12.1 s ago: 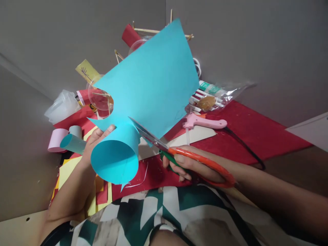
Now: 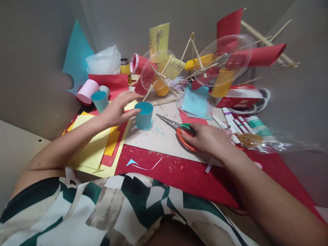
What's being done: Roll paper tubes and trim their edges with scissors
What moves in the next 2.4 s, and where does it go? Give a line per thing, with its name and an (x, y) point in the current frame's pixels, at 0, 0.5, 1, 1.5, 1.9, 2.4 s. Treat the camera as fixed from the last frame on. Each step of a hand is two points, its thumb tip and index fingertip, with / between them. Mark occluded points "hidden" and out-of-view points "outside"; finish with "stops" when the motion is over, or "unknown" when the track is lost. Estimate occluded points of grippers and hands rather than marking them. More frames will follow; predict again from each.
blue paper tube with base: (144, 115) (144, 115) (144, 115) (144, 115) (144, 115) (152, 107)
large orange and green scissors: (178, 128) (179, 128) (186, 122) stops
small red scissors: hidden (104, 122) (113, 119) (186, 125) (208, 122) (210, 116)
left hand: (140, 112)/(143, 101) (104, 127)/(104, 127) (119, 112)/(113, 111) (198, 112)/(180, 110) (166, 110)/(169, 100) (146, 114)/(143, 114)
right hand: (181, 133)/(190, 134) (180, 132)/(190, 135) (181, 134)/(177, 137) (184, 138)/(174, 140) (194, 131)/(188, 138) (209, 117)/(195, 132)

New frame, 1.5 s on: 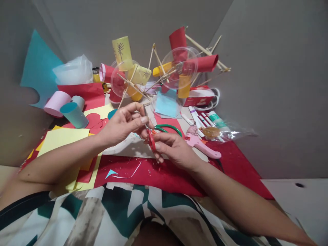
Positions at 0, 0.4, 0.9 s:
blue paper tube with base: (113, 115) (113, 115) (124, 116)
small red scissors: (150, 132) (169, 126) (169, 121)
left hand: (153, 121)/(143, 119) (130, 120)/(133, 110) (118, 124)/(116, 124)
right hand: (150, 145)/(145, 146) (157, 137)/(156, 143) (166, 123)/(161, 136)

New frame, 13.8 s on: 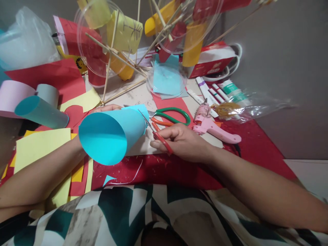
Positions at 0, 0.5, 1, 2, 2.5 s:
blue paper tube with base: hidden (122, 112) (127, 103) (126, 113) (126, 113)
small red scissors: (156, 133) (158, 122) (159, 121) (163, 122) (163, 123)
right hand: (145, 149)/(173, 148) (146, 134)/(168, 142) (145, 130)/(171, 138) (149, 135)/(173, 141) (147, 135)/(173, 140)

